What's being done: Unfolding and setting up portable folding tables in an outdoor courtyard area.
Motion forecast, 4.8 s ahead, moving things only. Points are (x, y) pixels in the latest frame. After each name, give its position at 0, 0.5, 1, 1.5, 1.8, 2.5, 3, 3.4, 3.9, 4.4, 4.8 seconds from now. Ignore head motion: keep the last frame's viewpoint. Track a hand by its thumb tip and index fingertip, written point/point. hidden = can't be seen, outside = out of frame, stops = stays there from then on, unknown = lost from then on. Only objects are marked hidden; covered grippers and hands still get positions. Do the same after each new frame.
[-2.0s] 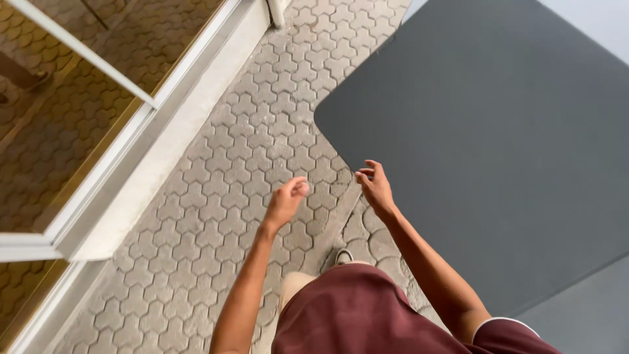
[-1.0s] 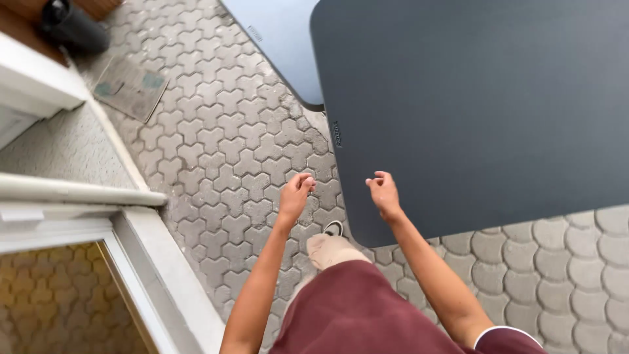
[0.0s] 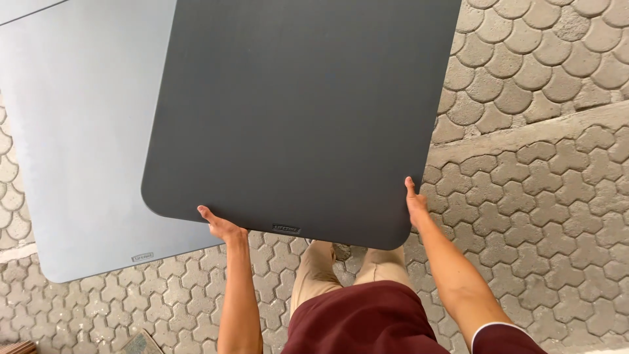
gray folding table: (300, 113) (341, 99) (388, 111) (392, 148) (385, 130) outside stops
left hand: (199, 202)/(215, 204) (273, 221)/(284, 230) (357, 243)/(362, 250) (371, 257)/(371, 261) (436, 260)/(431, 259) outside outside outside outside outside outside
right hand: (407, 177)/(409, 196) (496, 131)/(501, 157) (545, 143)/(546, 153) (559, 179)/(565, 180) (557, 206)/(559, 211) outside outside outside outside outside outside

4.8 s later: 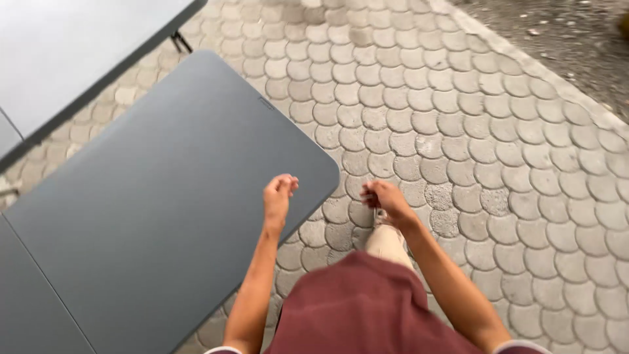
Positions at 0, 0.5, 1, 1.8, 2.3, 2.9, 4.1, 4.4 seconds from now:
gray folding table: (143, 226) (143, 226) (179, 242) (213, 194) (232, 216) (255, 212) (172, 260) (172, 260)
left hand: (288, 180)/(292, 178) (262, 172)/(258, 171) (296, 202)/(304, 224) (321, 196)/(327, 192) (362, 240)/(367, 232) (401, 227)/(403, 218) (516, 240)/(508, 241) (580, 319)/(568, 318)
right hand: (369, 182)/(363, 186) (298, 75)/(295, 82) (252, 95)/(258, 98) (212, 83)/(230, 95) (254, 106)/(268, 115) (291, 96)/(302, 108) (431, 222)/(415, 227) (474, 290)/(465, 295)

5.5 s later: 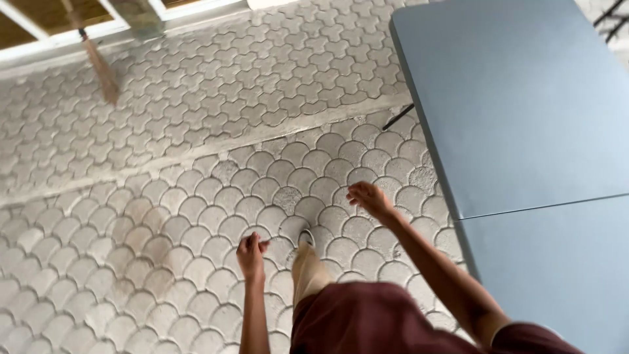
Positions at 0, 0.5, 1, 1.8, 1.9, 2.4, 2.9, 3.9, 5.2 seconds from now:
gray folding table: (531, 167) (531, 167) (531, 167) (531, 167) (531, 167) (531, 167) (468, 37) (404, 18) (314, 49)
left hand: (257, 234)/(262, 239) (323, 64)/(325, 70) outside outside outside (503, 2)/(500, 9) (523, 9)/(508, 28) outside/(442, 8) (340, 8)/(335, 23)
right hand: (351, 192)/(348, 190) (382, 84)/(380, 88) (424, 13)/(422, 19) (424, 45)/(423, 49) (431, 39)/(430, 49) (420, 32)/(418, 34) (386, 36)/(378, 46) (323, 28)/(322, 41) (225, 71)/(232, 76)

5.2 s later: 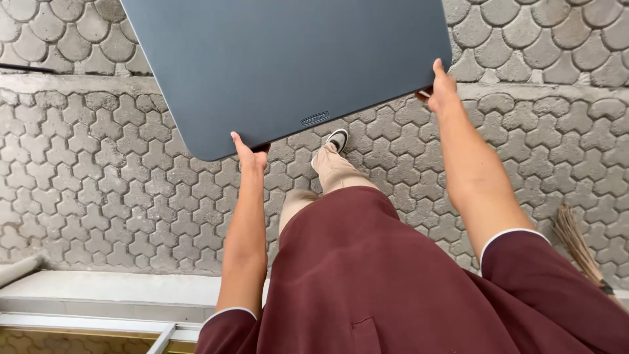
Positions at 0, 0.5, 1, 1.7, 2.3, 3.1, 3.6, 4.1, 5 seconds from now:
gray folding table: (290, 61) outside outside outside outside outside outside outside outside
left hand: (231, 134)/(245, 130) (292, 138)/(298, 142) (439, 61)/(437, 62) outside outside outside outside outside outside
right hand: (440, 60)/(428, 69) (402, 116)/(401, 112) (493, 74)/(486, 74) outside outside outside outside outside outside

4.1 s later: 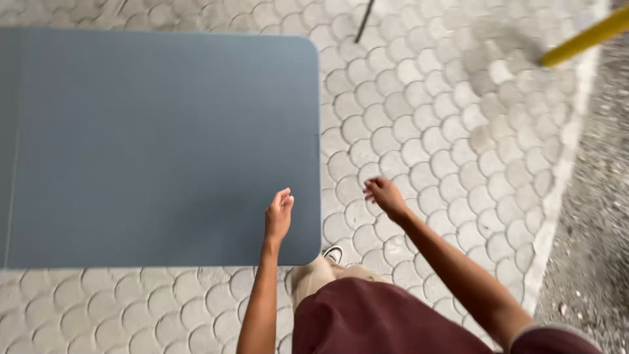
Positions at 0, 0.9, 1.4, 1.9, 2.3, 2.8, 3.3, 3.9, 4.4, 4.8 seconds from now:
gray folding table: (157, 149) (216, 155) (215, 164) (210, 239) (231, 289) (251, 351) outside outside stops
left hand: (291, 199)/(290, 192) (305, 238)/(284, 264) (282, 255)/(298, 263) outside outside outside outside outside outside outside
right hand: (367, 182)/(366, 182) (318, 77)/(317, 90) (300, 81)/(310, 108) (315, 183)/(322, 195) (331, 239)/(332, 241) (346, 292)/(347, 291) (345, 318)/(353, 302) outside outside outside

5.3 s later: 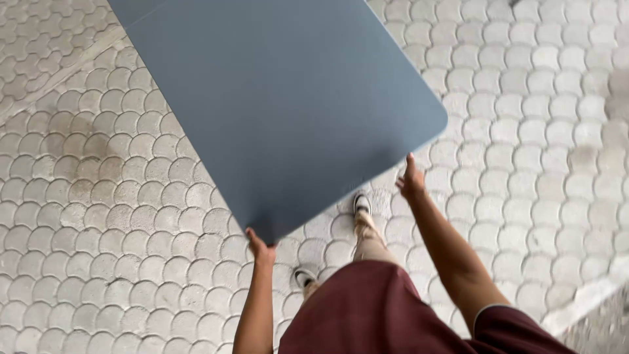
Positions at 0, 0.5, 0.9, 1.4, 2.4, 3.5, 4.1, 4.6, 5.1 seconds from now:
gray folding table: (275, 103) (300, 66) (318, 65) outside stops
left hand: (244, 223)/(254, 231) (249, 215)/(258, 230) (279, 215)/(293, 225) (210, 243)/(215, 240) (12, 158)/(22, 158) outside outside outside outside
right hand: (409, 152)/(411, 169) (424, 113)/(417, 141) (420, 127)/(426, 139) (249, 184)/(249, 181) (65, 91)/(70, 93) outside outside outside outside

